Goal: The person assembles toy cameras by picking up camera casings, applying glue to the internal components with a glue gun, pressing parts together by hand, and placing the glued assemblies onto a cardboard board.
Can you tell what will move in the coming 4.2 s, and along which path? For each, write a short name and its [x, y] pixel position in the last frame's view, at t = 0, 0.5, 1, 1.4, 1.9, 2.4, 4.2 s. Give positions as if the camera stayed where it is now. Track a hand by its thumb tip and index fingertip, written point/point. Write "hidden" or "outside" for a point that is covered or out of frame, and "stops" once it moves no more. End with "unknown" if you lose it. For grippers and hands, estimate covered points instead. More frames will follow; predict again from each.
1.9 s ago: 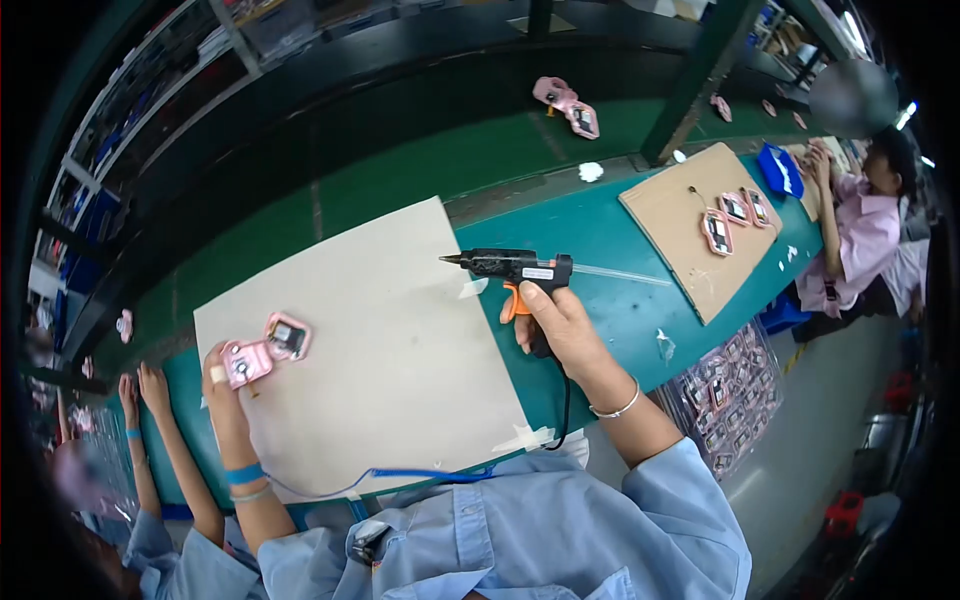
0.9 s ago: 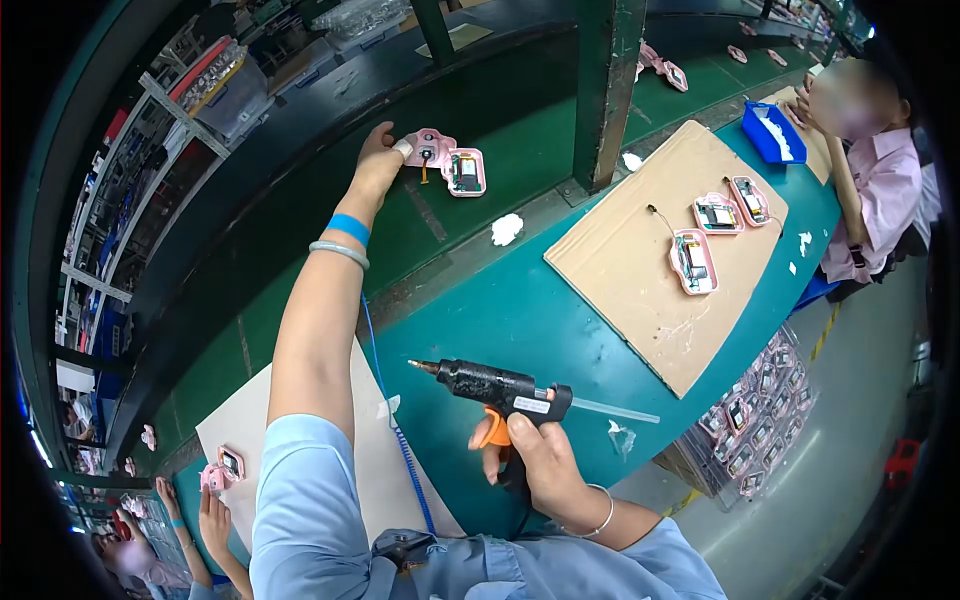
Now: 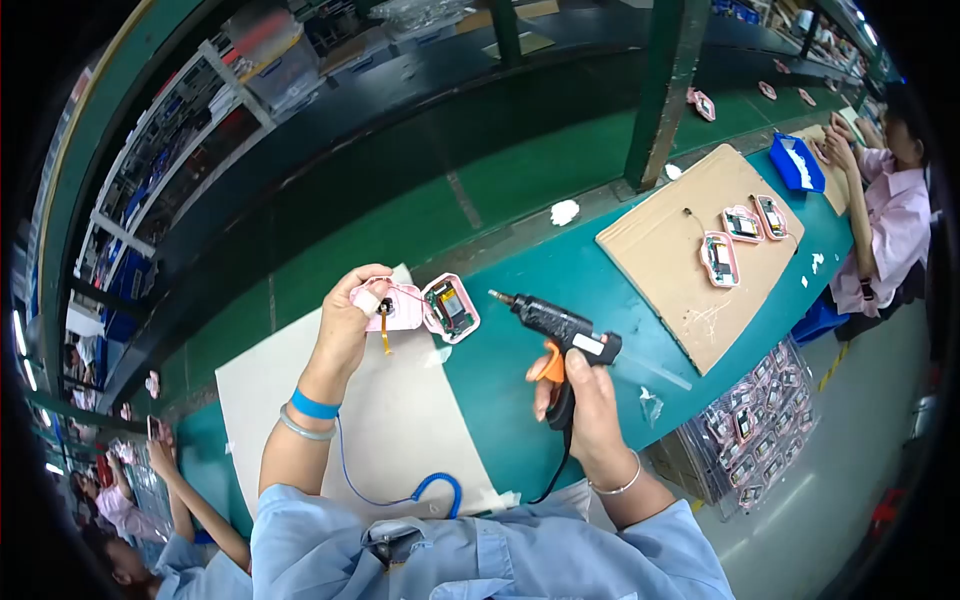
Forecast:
black hot glue gun: [564, 328] [430, 378] [398, 377] [395, 378] [396, 378] [392, 380] [405, 379]
open pink toy camera casing: [415, 306] [375, 398] [351, 399] [353, 399] hidden hidden hidden
left hand: [385, 283]/[390, 273] [344, 389]/[348, 371] [313, 390]/[335, 366] [315, 392]/[340, 370] unknown
right hand: [572, 355]/[539, 352] [437, 402]/[431, 413] [394, 405]/[401, 407] [389, 403]/[396, 402] [391, 403]/[396, 401] [389, 401]/[397, 415] [401, 407]/[410, 406]

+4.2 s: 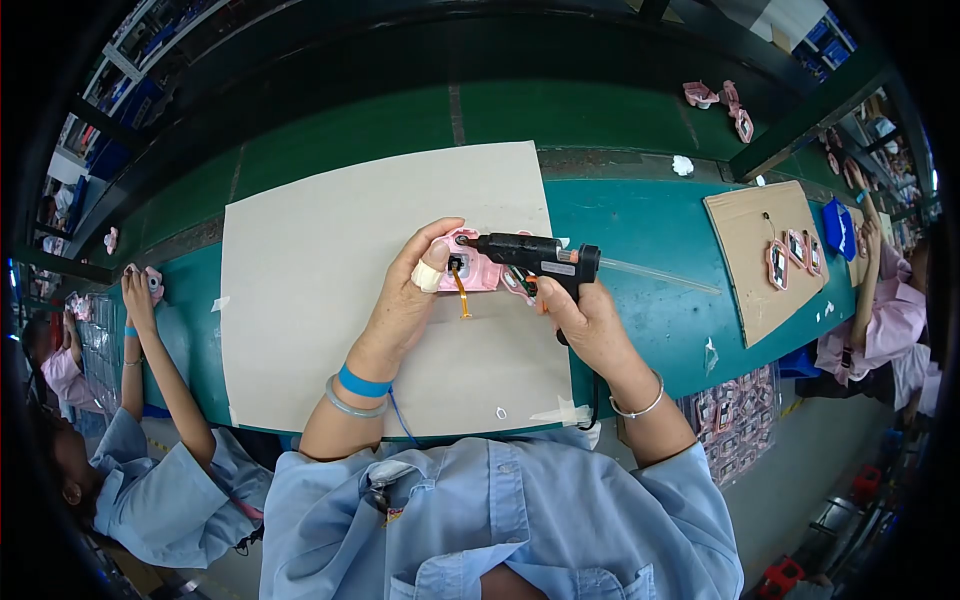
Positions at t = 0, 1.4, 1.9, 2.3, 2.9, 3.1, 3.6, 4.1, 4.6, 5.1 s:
black hot glue gun: [538, 256] [639, 265] [692, 284] [692, 283] [639, 220] [636, 212] [637, 220] stops
pink camera front shell with ribbon cable: [699, 94] [699, 94] [699, 94] [664, 93] [479, 233] [468, 268] stops
pink camera back shell with screen: [775, 264] [775, 264] [775, 264] [775, 264] [775, 264] [775, 264] [781, 248] [773, 245] [666, 322] [622, 340]
right hand: [540, 285]/[536, 288] [660, 288]/[635, 294] [706, 303]/[685, 312] [713, 304]/[694, 305] [659, 234]/[645, 260] [663, 219]/[655, 265] [787, 243]/[789, 247] [786, 231]/[781, 233] [683, 303]/[681, 300] [621, 324]/[621, 324]

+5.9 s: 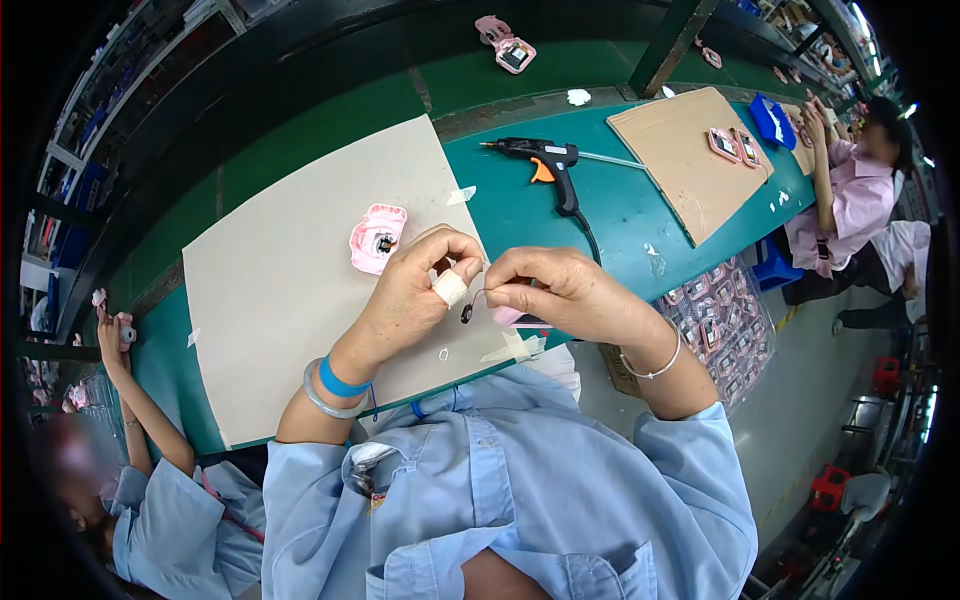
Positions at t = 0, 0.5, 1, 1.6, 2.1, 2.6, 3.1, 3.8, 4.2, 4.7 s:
pink camera front shell with ribbon cable: [378, 238] [378, 238] [416, 242] [457, 241] [448, 214] [436, 213] [434, 217] [436, 217] [434, 215] [423, 216]
pink camera back shell with screen: [518, 312] [581, 321] [538, 271] [507, 286] [511, 273] [490, 244] hidden hidden hidden hidden
left hand: [473, 269]/[477, 271] [453, 300]/[459, 284] [395, 241]/[391, 231] [442, 249]/[438, 219] [440, 226]/[441, 192] [426, 217]/[425, 181] [430, 225]/[429, 186] [434, 221]/[433, 186] [438, 203]/[442, 184] [430, 211]/[431, 189]
right hand: [502, 300]/[500, 301] [561, 294]/[556, 291] [512, 241]/[510, 241] [482, 254]/[480, 252] [491, 237]/[489, 236] [469, 191]/[475, 196] unknown

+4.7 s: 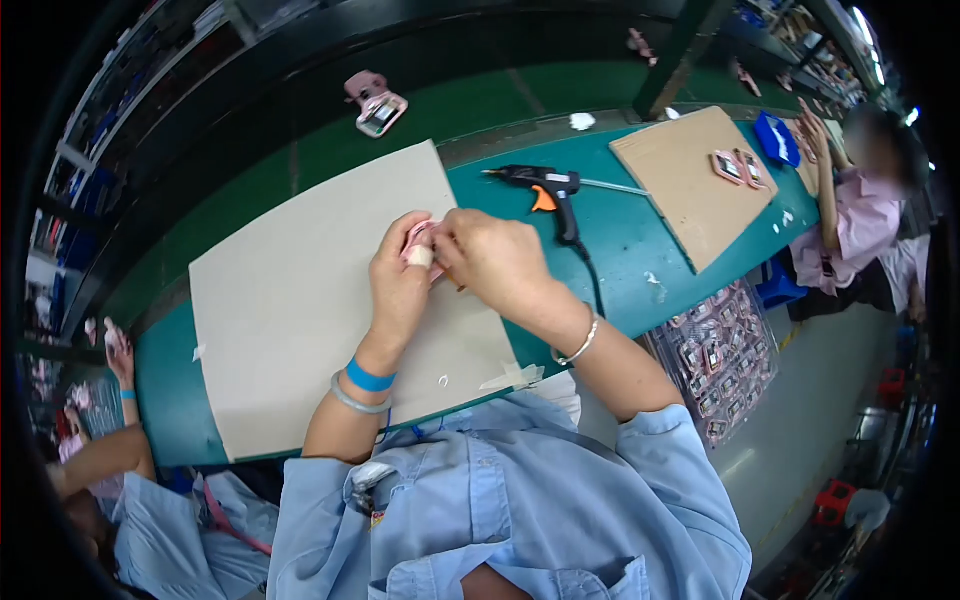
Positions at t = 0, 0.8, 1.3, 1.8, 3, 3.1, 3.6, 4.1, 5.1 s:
black hot glue gun: [540, 181] [540, 181] [546, 183] [541, 219] [464, 240] [464, 239] [461, 239] [462, 243] [455, 224]
pink camera front shell with ribbon cable: [423, 247] [422, 256] [409, 257] [384, 247] [365, 254] [365, 254] [364, 255] [364, 257] [199, 324]
pink camera back shell with screen: hidden [470, 264] [469, 267] [439, 275] [427, 274] [426, 274] [425, 274] [424, 278] [241, 312]
left hand: [430, 242]/[431, 221] [395, 242]/[411, 230] [391, 248]/[401, 232] [349, 229]/[390, 222] [341, 239]/[384, 226] [341, 239]/[384, 226] [343, 237]/[382, 226] [347, 240]/[383, 227] [182, 316]/[187, 310]
right hand: [449, 236]/[457, 240] [609, 214]/[613, 207] [568, 208]/[580, 206] [531, 264]/[518, 238] [462, 272]/[462, 261] [461, 271]/[462, 260] [461, 270]/[463, 261] [462, 276]/[465, 272] [460, 250]/[457, 251]

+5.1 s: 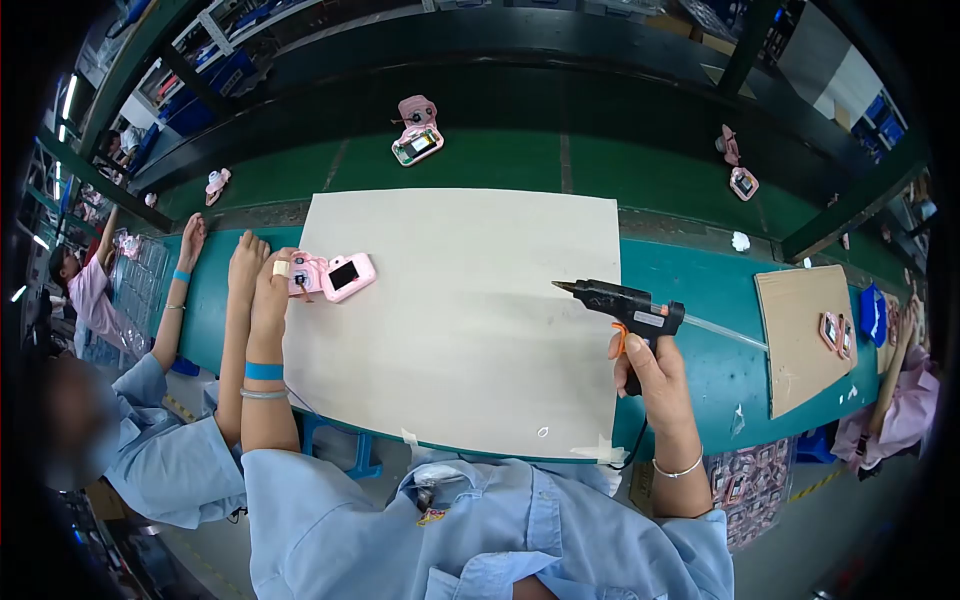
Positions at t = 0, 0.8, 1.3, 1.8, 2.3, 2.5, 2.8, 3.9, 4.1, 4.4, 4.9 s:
black hot glue gun: [626, 306] [646, 289] [650, 289] [655, 296] [702, 313] [700, 336] [658, 349] [640, 336] [641, 334] [640, 337] [631, 336]
pink camera front shell with ribbon cable: [305, 274] [318, 207] hidden hidden hidden hidden hidden hidden hidden hidden hidden
open pink toy camera casing: [417, 130] [400, 135] [393, 145] [387, 155] [577, 247] [610, 320] [597, 332] [592, 331] [594, 331] [598, 330] [588, 329]
left hand: [280, 250]/[286, 245] [394, 106]/[402, 90] [385, 124]/[396, 115] [368, 130]/[384, 124] [545, 201]/[555, 194] [586, 292]/[595, 279] [568, 298]/[584, 288] [560, 302]/[578, 286] [561, 301]/[579, 285] [565, 298]/[583, 284] [558, 296]/[573, 284]
right hand: [631, 339]/[622, 335] [650, 312]/[639, 307] [652, 315]/[639, 312] [654, 325]/[643, 324] [691, 344]/[677, 333] [701, 367]/[686, 355] [667, 377]/[651, 366] [640, 368]/[633, 363] [639, 368]/[634, 355] [638, 374]/[637, 355] [630, 370]/[634, 348]

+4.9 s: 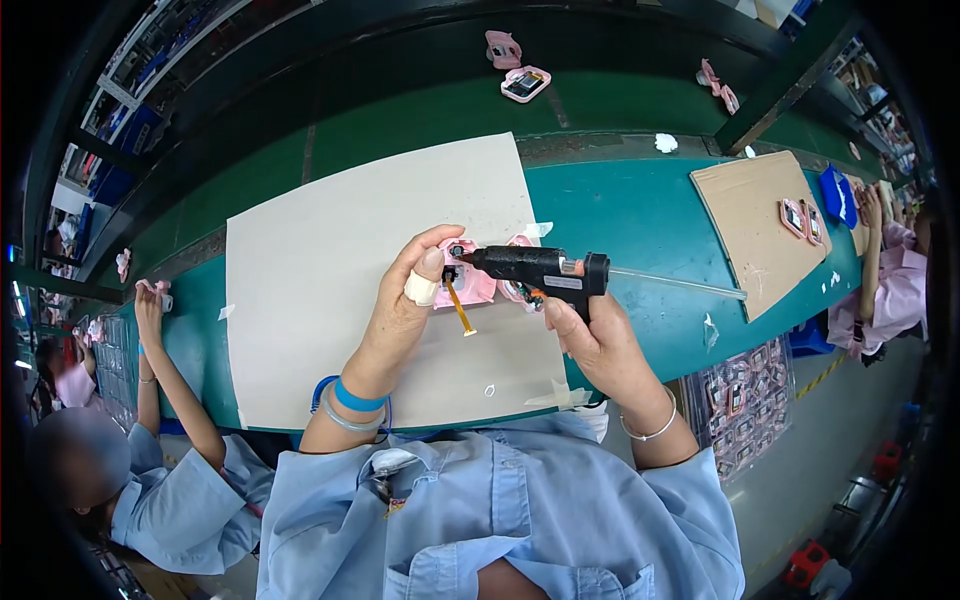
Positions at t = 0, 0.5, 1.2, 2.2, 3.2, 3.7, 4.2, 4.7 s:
black hot glue gun: [540, 270] [550, 242] [610, 222] [618, 217] [566, 261] [546, 264] stops
open pink toy camera casing: [477, 276] [268, 263] [249, 252] stops
open pink toy camera casing: [514, 67] [514, 67] [499, 57] [479, 64] [489, 250] [483, 256] [485, 257] hidden
left hand: [435, 249]/[461, 231] [222, 265]/[237, 256] [473, 28]/[462, 14] [433, 58]/[444, 58] [466, 252]/[472, 230] [464, 280]/[471, 234] [469, 283]/[476, 237] unknown
right hand: [548, 309]/[551, 283] [562, 275]/[554, 260] [613, 252]/[603, 235] [619, 251]/[607, 237] [573, 294]/[562, 281] [554, 295]/[548, 292] stops

